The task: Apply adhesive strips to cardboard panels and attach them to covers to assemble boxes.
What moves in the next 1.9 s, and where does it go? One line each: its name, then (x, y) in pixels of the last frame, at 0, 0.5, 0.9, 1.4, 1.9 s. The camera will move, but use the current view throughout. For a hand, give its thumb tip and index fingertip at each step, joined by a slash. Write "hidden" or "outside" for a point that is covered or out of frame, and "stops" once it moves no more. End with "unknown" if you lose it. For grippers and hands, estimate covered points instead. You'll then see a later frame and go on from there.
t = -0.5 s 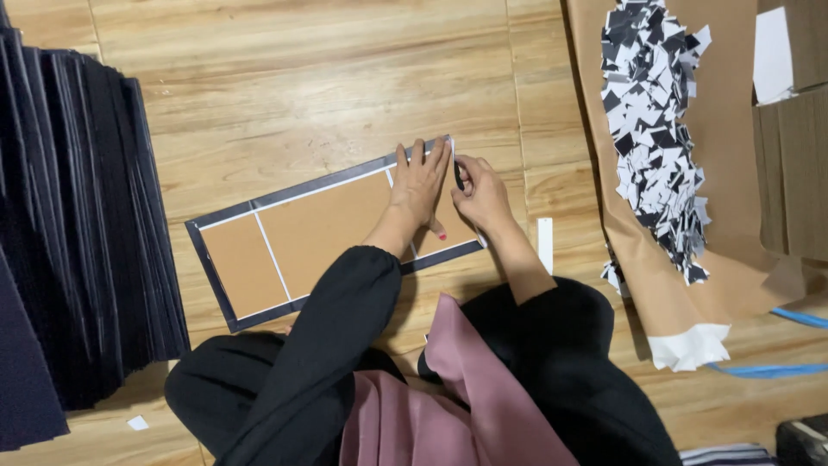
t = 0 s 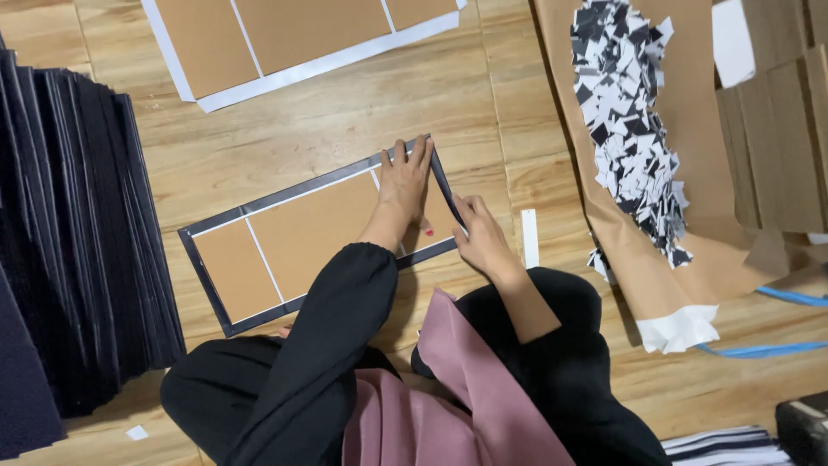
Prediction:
left hand: (424, 234)/(431, 144) (422, 237)/(429, 157) (429, 242)/(439, 182) stops
right hand: (456, 232)/(453, 197) (471, 266)/(460, 230) (469, 272)/(460, 246) (443, 175)/(436, 144) (439, 161)/(425, 142)

